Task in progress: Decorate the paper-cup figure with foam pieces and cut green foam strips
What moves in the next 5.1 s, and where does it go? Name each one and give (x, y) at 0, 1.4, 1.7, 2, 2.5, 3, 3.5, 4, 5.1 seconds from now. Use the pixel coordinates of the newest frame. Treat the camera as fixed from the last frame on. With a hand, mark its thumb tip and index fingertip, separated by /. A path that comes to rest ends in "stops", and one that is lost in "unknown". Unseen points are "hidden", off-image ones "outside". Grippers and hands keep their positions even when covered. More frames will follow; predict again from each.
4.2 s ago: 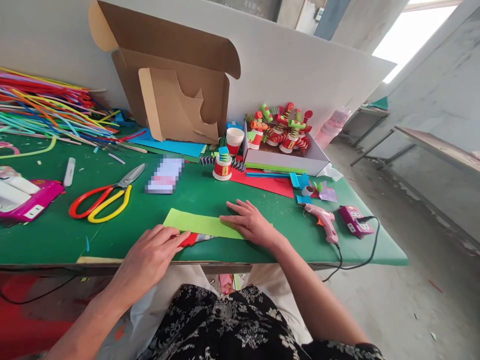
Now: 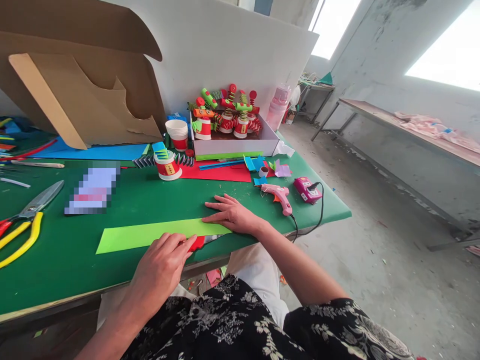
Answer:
red utility knife: (199, 242) outside outside stops
lime green strip: (173, 233) (173, 233) (173, 233) (178, 223) (182, 206) (124, 203) (126, 209) (124, 218) (165, 229)
lime green strip: hidden hidden hidden (164, 226) (164, 226) (154, 227) (154, 228) (202, 183) (217, 162)
left hand: (187, 248)/(198, 238) outside unknown
right hand: (215, 220)/(203, 221) (215, 215)/(204, 210) (208, 226)/(198, 223) (201, 230)/(195, 212) (213, 217)/(207, 202) (195, 229)/(197, 217) (190, 231)/(193, 220) (226, 177)/(219, 174) (177, 227)/(167, 220)

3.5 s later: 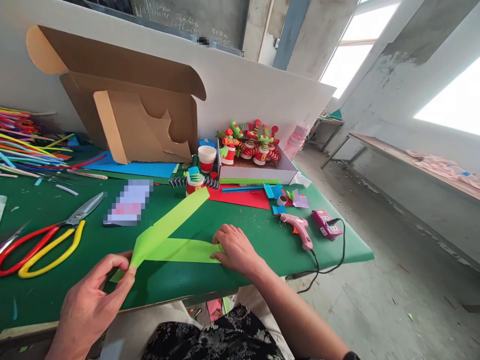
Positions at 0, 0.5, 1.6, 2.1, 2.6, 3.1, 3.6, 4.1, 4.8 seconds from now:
lime green strip: (161, 229) (155, 236) (191, 252) (180, 255) (180, 253) (183, 253) (183, 255) (196, 262) (194, 262)
lime green strip: (184, 251) (228, 209) (245, 191) (246, 190) (246, 196) stops
left hand: (132, 265)/(127, 274) (125, 276)/(121, 282) (168, 261)/(182, 251) (153, 256)/(169, 253) (153, 256)/(170, 253) (155, 255)/(170, 255) (154, 256)/(172, 250) (179, 266)/(193, 262) (167, 269)/(179, 271)
right hand: (211, 257)/(214, 245) (248, 205)/(241, 201) (203, 252)/(194, 243) (231, 190)/(225, 183) (207, 192)/(210, 172) (188, 187)/(196, 174) (198, 190)/(201, 176) (196, 266)/(194, 258) (217, 264)/(213, 262)

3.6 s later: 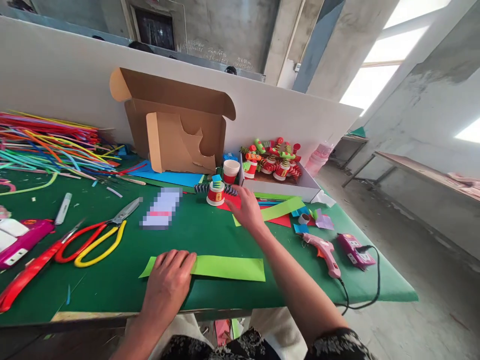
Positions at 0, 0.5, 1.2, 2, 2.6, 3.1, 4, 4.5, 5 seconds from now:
lime green strip: (205, 266) (217, 275) (215, 275) (220, 273) stops
left hand: (180, 264)/(196, 259) (203, 277)/(215, 274) (192, 278)/(201, 282) (179, 268)/(170, 280) (179, 265)/(167, 280) (180, 264)/(166, 280) (176, 265)/(164, 281) unknown
right hand: (222, 202)/(226, 189) (216, 279)/(214, 270) (237, 281)/(232, 278) (262, 267)/(264, 279) (263, 266)/(269, 278) (263, 265)/(269, 277) (268, 270)/(272, 278) stops

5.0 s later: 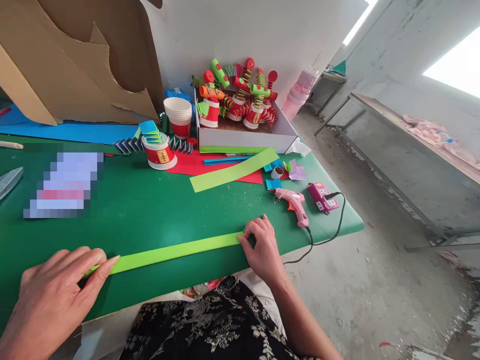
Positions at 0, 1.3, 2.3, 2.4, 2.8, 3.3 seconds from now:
lime green strip: (181, 250) (189, 247) (171, 251) stops
right hand: (241, 235)/(246, 243) (247, 234)/(233, 229) (184, 246)/(192, 245) (185, 246)/(193, 246) (186, 243)/(193, 246) (187, 242)/(193, 245)

